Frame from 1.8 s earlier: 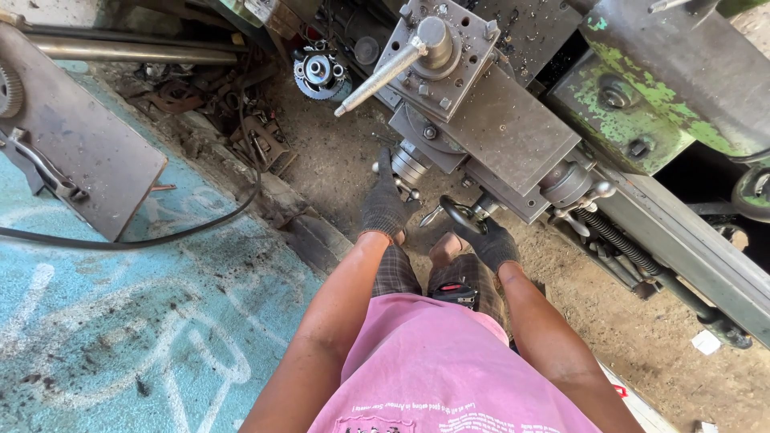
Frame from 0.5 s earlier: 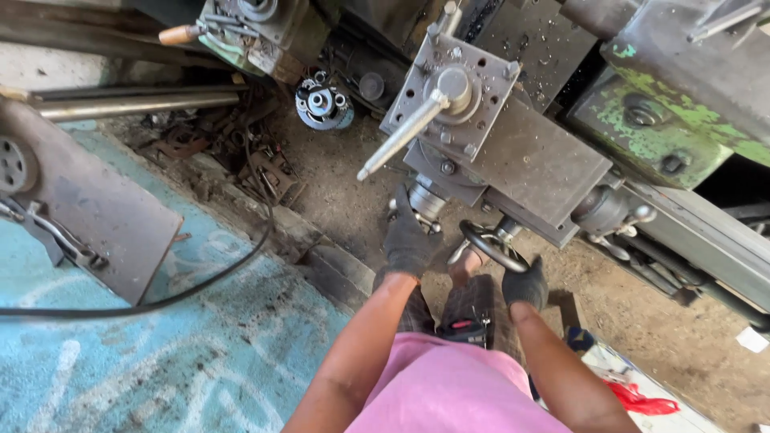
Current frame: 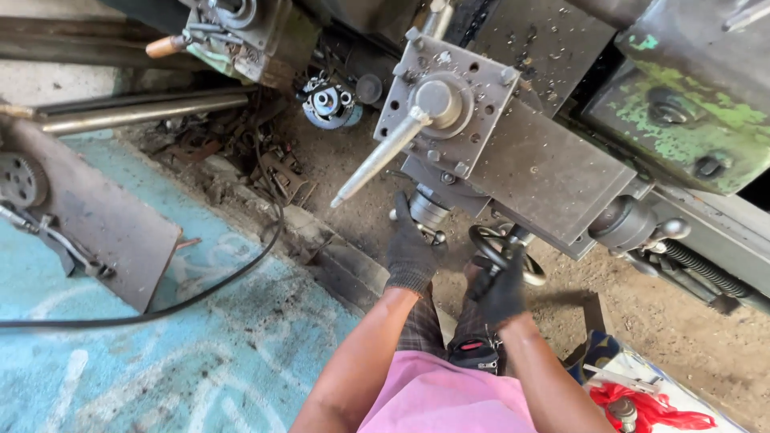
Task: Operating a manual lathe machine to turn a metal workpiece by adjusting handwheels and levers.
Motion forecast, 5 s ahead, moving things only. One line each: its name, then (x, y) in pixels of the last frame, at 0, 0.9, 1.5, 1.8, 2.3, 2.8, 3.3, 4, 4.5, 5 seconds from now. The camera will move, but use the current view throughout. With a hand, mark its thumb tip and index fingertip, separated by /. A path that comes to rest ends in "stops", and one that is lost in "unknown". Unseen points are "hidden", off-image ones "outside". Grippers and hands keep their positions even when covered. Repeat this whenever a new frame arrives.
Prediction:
black spoked carriage handwheel: (507, 254) (505, 257) (505, 257) (503, 256) (504, 256) (504, 257) (499, 259) (494, 257) stops
left hand: (441, 238)/(400, 196) (450, 257)/(413, 202) (441, 260)/(421, 204) (451, 257)/(415, 203) (452, 239)/(411, 206) (450, 260)/(416, 206) (443, 261)/(414, 208) (439, 261)/(403, 205) (368, 275)/(348, 259) (360, 271)/(334, 256)
right hand: (516, 244)/(479, 255) (513, 278)/(530, 259) (514, 280)/(524, 270) (506, 277)/(522, 275) (507, 276)/(525, 275) (499, 278)/(522, 278) (493, 278)/(520, 283) (487, 273)/(517, 282) (484, 269)/(518, 284) (475, 269)/(512, 284)

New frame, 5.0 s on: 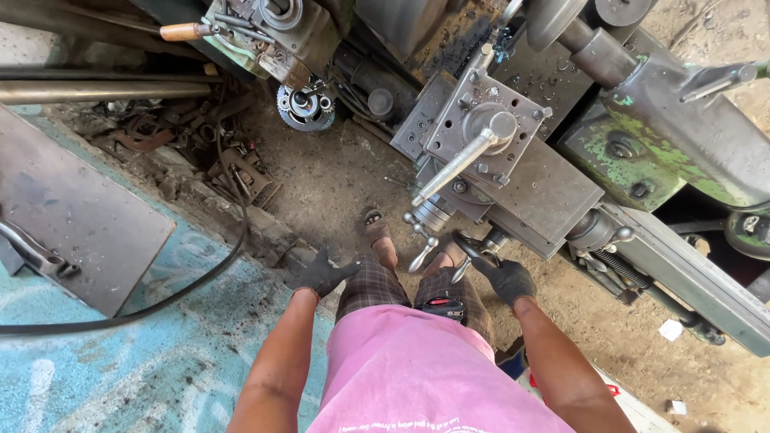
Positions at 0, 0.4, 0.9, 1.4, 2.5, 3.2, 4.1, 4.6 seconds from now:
left hand: (360, 266)/(325, 252) (353, 258)/(325, 240) (345, 257)/(313, 244) (342, 256)/(310, 242) (326, 252)/(293, 243) (324, 246)/(292, 235) (323, 244)/(290, 236) (335, 250)/(302, 243)
right hand: (467, 263)/(491, 278) (463, 262)/(490, 280) (462, 262)/(489, 283) (456, 258)/(484, 283) (432, 231)/(468, 258) (441, 229)/(472, 254) (447, 237)/(469, 248) (474, 257)/(498, 258)

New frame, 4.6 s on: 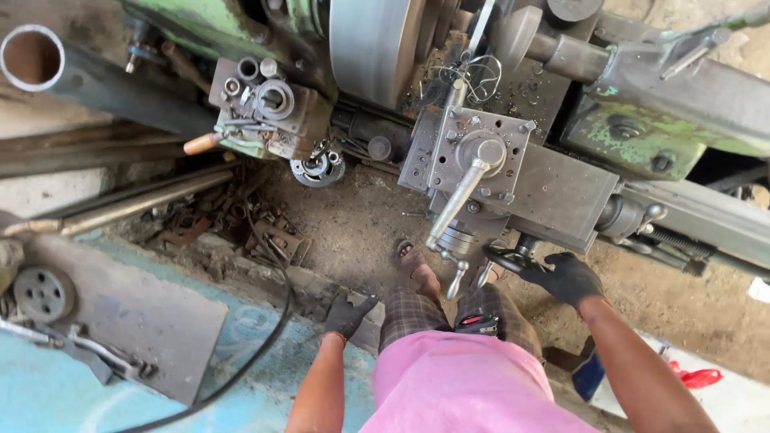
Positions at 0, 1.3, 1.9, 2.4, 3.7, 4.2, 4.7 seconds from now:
black spoked carriage handwheel: (514, 262) (510, 258) (511, 260) (509, 261) (509, 263) (529, 268) (518, 263)
left hand: (377, 296)/(345, 295) (399, 305)/(365, 300) (410, 307)/(380, 300) (401, 305)/(372, 298) (432, 279)/(398, 253) (469, 265)/(451, 267) (489, 269)/(441, 237)
right hand: (514, 271)/(539, 265) (505, 269)/(528, 259) (501, 271)/(527, 262) (496, 269)/(523, 264) (476, 264)/(516, 270) (482, 250)/(485, 251) (513, 272)/(537, 273)

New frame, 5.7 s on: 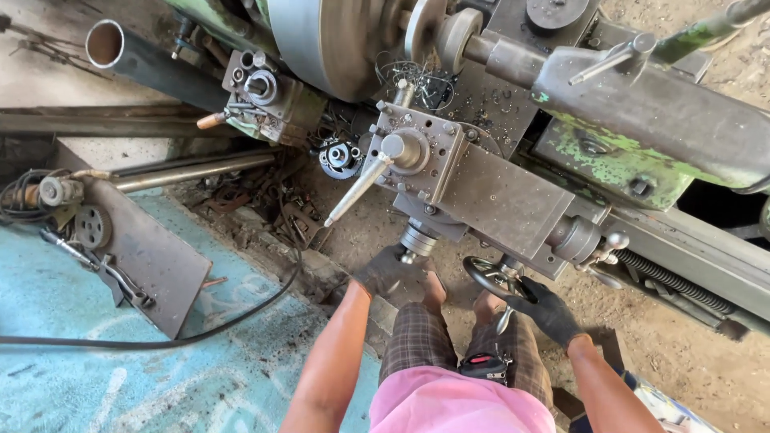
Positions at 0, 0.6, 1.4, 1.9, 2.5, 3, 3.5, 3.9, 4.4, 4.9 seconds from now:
left hand: (428, 273)/(425, 259) (421, 247)/(416, 237) (418, 250)/(406, 228) (418, 250)/(408, 229) (418, 250)/(406, 228) (417, 251)/(404, 229) (464, 298)/(452, 283) (490, 264)/(459, 258) (488, 263)/(474, 268) (490, 267)/(488, 275)
right hand: (498, 297)/(518, 279) (494, 292)/(507, 303) (463, 286)/(497, 288) (495, 296)/(512, 291) (490, 297)/(512, 302) (487, 292)/(513, 310) (482, 288)/(512, 315) (477, 287)/(505, 310) (469, 282)/(499, 303) (479, 288)/(514, 286)

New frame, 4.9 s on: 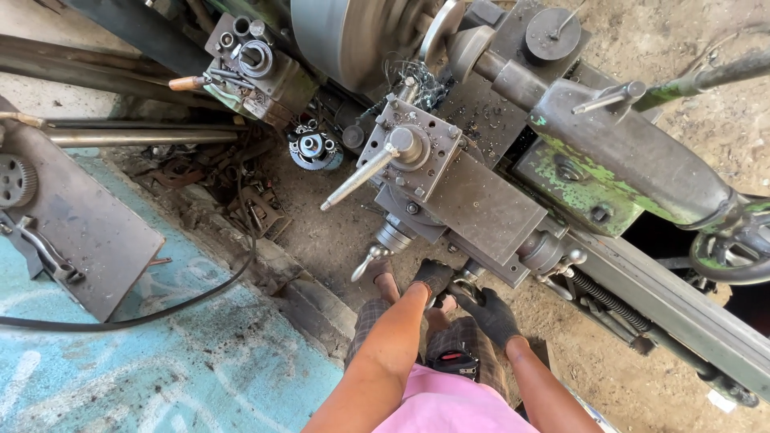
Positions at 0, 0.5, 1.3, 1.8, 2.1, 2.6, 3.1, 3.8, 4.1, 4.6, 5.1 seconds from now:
left hand: (450, 275)/(447, 282) (443, 270)/(442, 281) (444, 265)/(439, 272) (451, 260)/(442, 275) (454, 261)/(446, 270) (449, 262)/(443, 273) (445, 248)/(442, 268) (327, 304)/(330, 320) (317, 315)/(320, 327) (309, 307)/(306, 316) (304, 306)/(303, 316)
right hand: (449, 294)/(476, 295) (466, 300)/(473, 282) (471, 304)/(475, 280) (475, 306)/(475, 281) (477, 305)/(475, 280) (470, 305)/(468, 284) (463, 302)/(475, 280) (452, 292)/(460, 294) (449, 292)/(460, 293) (436, 289)/(461, 282) (428, 288)/(457, 285)

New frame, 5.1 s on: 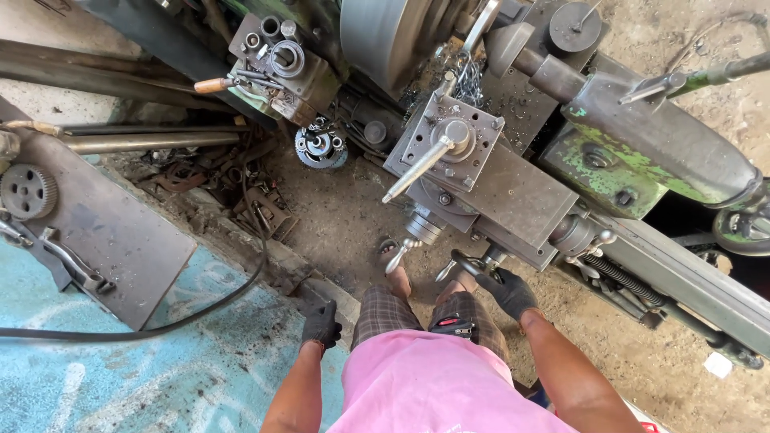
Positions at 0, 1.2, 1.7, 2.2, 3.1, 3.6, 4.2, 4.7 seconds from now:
silver ball crank with dial: (411, 242) (411, 242) (413, 245) (417, 250) (423, 253) (415, 254) (414, 245) (410, 256)
left hand: (335, 302)/(333, 312) (344, 272)/(334, 278) (421, 253)/(416, 246) (417, 239)/(412, 248) (422, 249)/(424, 252) (426, 249)/(424, 248) (420, 248)/(413, 242) (417, 247)/(415, 244)
right hand: (468, 276)/(489, 273) (458, 268)/(487, 270) (437, 246)/(482, 271) (494, 262)/(519, 281) (512, 263)/(499, 274) (469, 244)/(452, 253) (471, 244)/(452, 252) (528, 274)/(495, 290)

